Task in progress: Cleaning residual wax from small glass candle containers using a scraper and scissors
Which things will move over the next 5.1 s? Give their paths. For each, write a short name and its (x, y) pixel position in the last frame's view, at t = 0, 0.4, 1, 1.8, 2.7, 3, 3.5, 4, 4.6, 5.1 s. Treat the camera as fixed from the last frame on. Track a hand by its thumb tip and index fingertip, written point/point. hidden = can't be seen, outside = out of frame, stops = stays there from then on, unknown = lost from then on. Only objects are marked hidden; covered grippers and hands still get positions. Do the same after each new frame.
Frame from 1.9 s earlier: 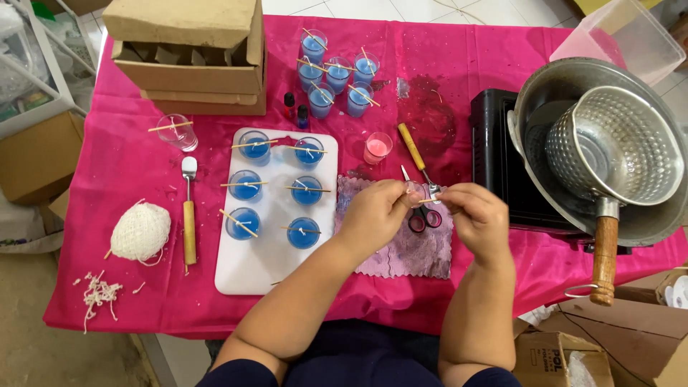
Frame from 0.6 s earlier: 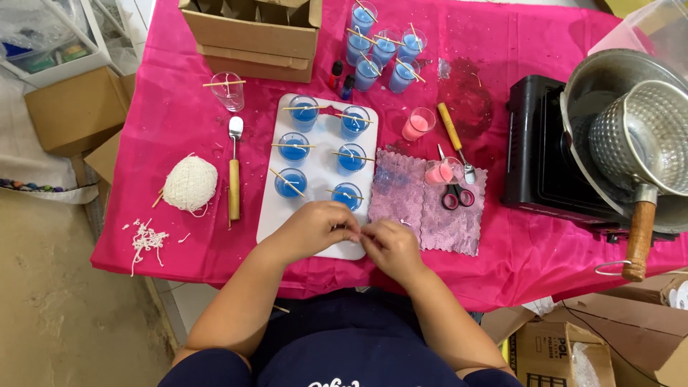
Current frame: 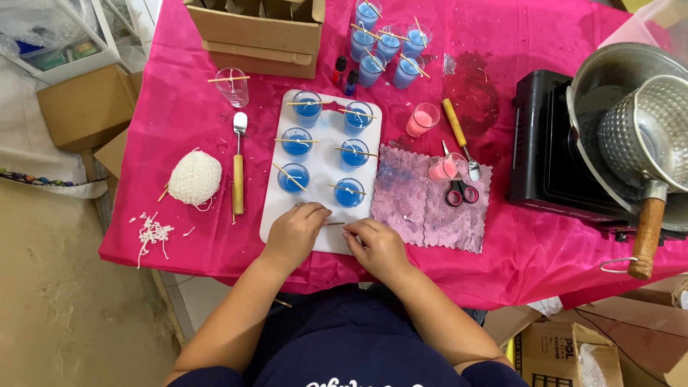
thin wooden wick stick: (334, 224) (325, 224) (325, 224) (320, 225) (260, 189) (266, 192) stops
thin wooden wick stick: (283, 303) (283, 303) (272, 301) (319, 231) (259, 190) stops
short white wick trimming: (409, 219) (409, 219) (409, 219) (409, 219) (409, 219) (409, 219) (405, 213) (371, 234) (198, 225) (165, 227)
left hand: (327, 220)/(328, 215) (300, 248)/(301, 245) (267, 303)/(266, 295) (307, 233)/(307, 233) (249, 204)/(248, 206) (272, 208)/(269, 210) (364, 250)/(362, 251) (370, 245)/(373, 235) (196, 226)/(197, 217) (160, 230)/(166, 218)
right hand: (348, 232)/(345, 230) (333, 245)/(330, 242) (289, 304)/(288, 301) (334, 234)/(329, 229) (325, 224)/(318, 214) (335, 227)/(325, 222) (410, 216)/(404, 210) (369, 238)/(383, 214) (229, 252)/(223, 217) (204, 248)/(187, 205)

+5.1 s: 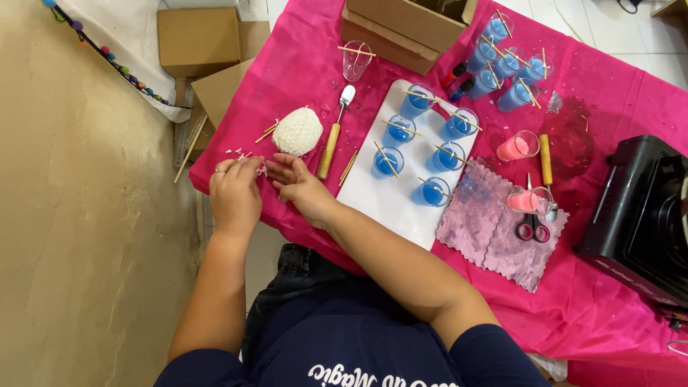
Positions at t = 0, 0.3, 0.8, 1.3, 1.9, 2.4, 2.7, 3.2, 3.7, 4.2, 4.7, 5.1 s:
small glass with pink candle: (528, 201) (528, 201) (528, 201) (536, 199) (525, 200) (523, 190) (519, 186) (521, 195) (522, 198) (522, 194) (512, 198) (519, 193)
metal scraper with wooden handle: (547, 175) (547, 175) (547, 175) (547, 175) (545, 173) (608, 188) (624, 213) (620, 218) (609, 210) (601, 209) (641, 213) (630, 217)
left hand: (253, 170)/(262, 161) (283, 177)/(293, 173) (462, 234)/(474, 224) (519, 219)/(541, 180) (545, 217)/(546, 185) (542, 205)/(541, 171) (532, 198)/(531, 165) (543, 209)/(544, 174) (541, 208)/(544, 178) (540, 206)/(545, 174) (539, 218)/(520, 177) (547, 209)/(532, 178)
right hand: (281, 200)/(277, 156) (310, 220)/(300, 176) (493, 233)/(519, 216) (531, 201)/(575, 188) (532, 180)/(551, 173) (592, 176)/(604, 177) (613, 211)/(619, 205) (599, 218)/(608, 209) (586, 206)/(591, 202) (579, 202)/(587, 198) (629, 217)/(634, 204) (586, 200)/(613, 205)

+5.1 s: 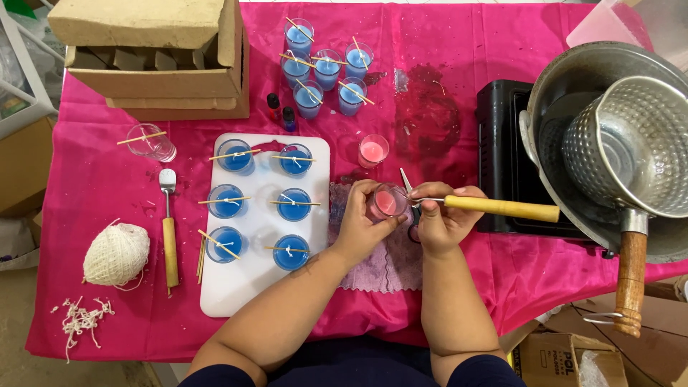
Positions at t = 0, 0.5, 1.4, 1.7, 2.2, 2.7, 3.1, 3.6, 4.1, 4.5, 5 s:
metal scraper with wooden handle: (476, 204) (452, 201) (478, 206) (412, 179) (420, 184) (452, 161) (488, 198) (454, 192) (451, 196) stops
right hand: (428, 204)/(456, 197) (409, 203)/(430, 195) (437, 188)/(450, 194) (395, 191)/(392, 181) (390, 192)/(392, 185) (441, 174)/(428, 167) (459, 204)/(471, 189) (416, 200)/(427, 189) (414, 203)/(423, 191) stops

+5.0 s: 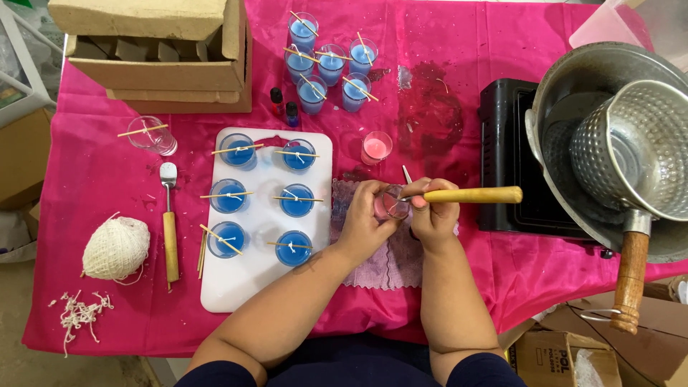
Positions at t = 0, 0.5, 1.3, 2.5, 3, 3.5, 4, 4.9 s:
small glass with pink candle: (389, 204) (387, 202) (386, 202) (386, 201) (390, 198) (392, 206) (390, 195) (399, 230)
metal scraper with wooden handle: (454, 196) (449, 197) (448, 196) (451, 192) (487, 203) (480, 208) (488, 195) (505, 205)
left hand: (398, 217)/(386, 188) (399, 213)/(383, 187) (397, 210)/(380, 186) (398, 207)/(379, 186) (408, 218)/(383, 175) (407, 216)/(386, 191) (405, 213)/(384, 174) (386, 223)/(391, 217)
right hand: (418, 201)/(423, 192) (413, 199)/(423, 191) (409, 193)/(420, 191) (412, 184)/(421, 187) (463, 202)/(462, 192) (438, 202)/(461, 198) (439, 202)/(462, 191) (468, 206)/(481, 194)

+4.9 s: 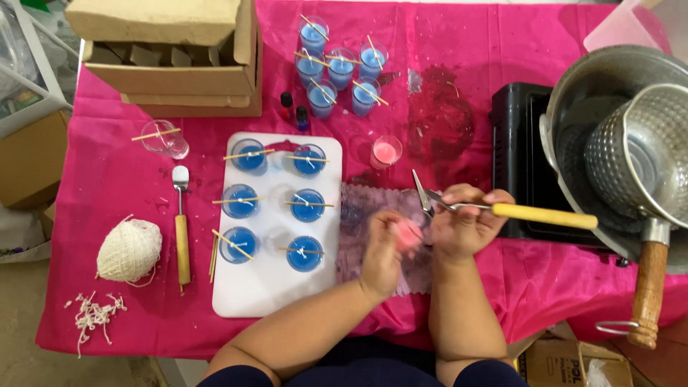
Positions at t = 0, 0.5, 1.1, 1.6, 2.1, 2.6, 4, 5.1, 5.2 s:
small glass with pink candle: (405, 234) (407, 227) (403, 226) (404, 230) (398, 222) stops
metal scraper with wooden handle: (514, 211) (505, 206) (508, 208) (507, 214) (507, 228) (472, 232) (457, 242) (469, 244) (464, 246)
left hand: (392, 227)/(398, 221) (390, 221)/(393, 215) (373, 208)/(394, 210) (382, 207)/(399, 213) (369, 198)/(394, 206) (376, 197)/(398, 212) (378, 200)/(398, 212) (371, 196)/(395, 207) (372, 198)/(394, 207)
right hand: (477, 211)/(489, 200) (470, 207)/(483, 199) (473, 209)/(488, 201) (472, 218)/(481, 210) (463, 232)/(475, 221) (424, 228)/(434, 222) (414, 239)/(420, 232) (418, 235)/(433, 225) (415, 237)/(429, 225)

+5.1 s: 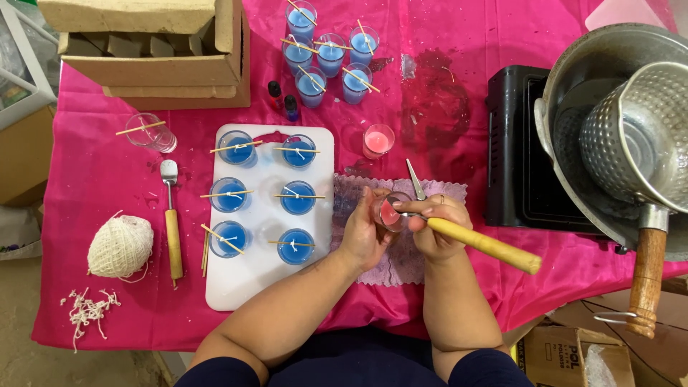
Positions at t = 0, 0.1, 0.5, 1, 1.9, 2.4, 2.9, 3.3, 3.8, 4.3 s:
small glass with pink candle: (392, 212) (392, 212) (391, 211) (391, 212) (387, 220) (386, 199) (388, 214) (392, 212) (400, 215) (402, 237)
metal scraper with wooden handle: (462, 234) (457, 237) (447, 247) (447, 249) (361, 195) stops
left hand: (365, 187)/(389, 197) (366, 188)/(388, 197) (365, 188)/(388, 197) (365, 188)/(387, 197) (365, 190)/(389, 199) (357, 182)/(384, 188) (369, 192)/(391, 199) (370, 192)/(389, 199) (372, 195)/(398, 209) (377, 214)/(400, 225)
right hand: (410, 226)/(426, 215) (406, 229)/(422, 216) (405, 239)/(416, 224) (405, 240)/(413, 226) (392, 218)/(393, 210) (416, 185)/(409, 174) (392, 205)/(403, 198) (406, 204)/(405, 196) (436, 205)/(436, 197) (415, 228)/(423, 219)

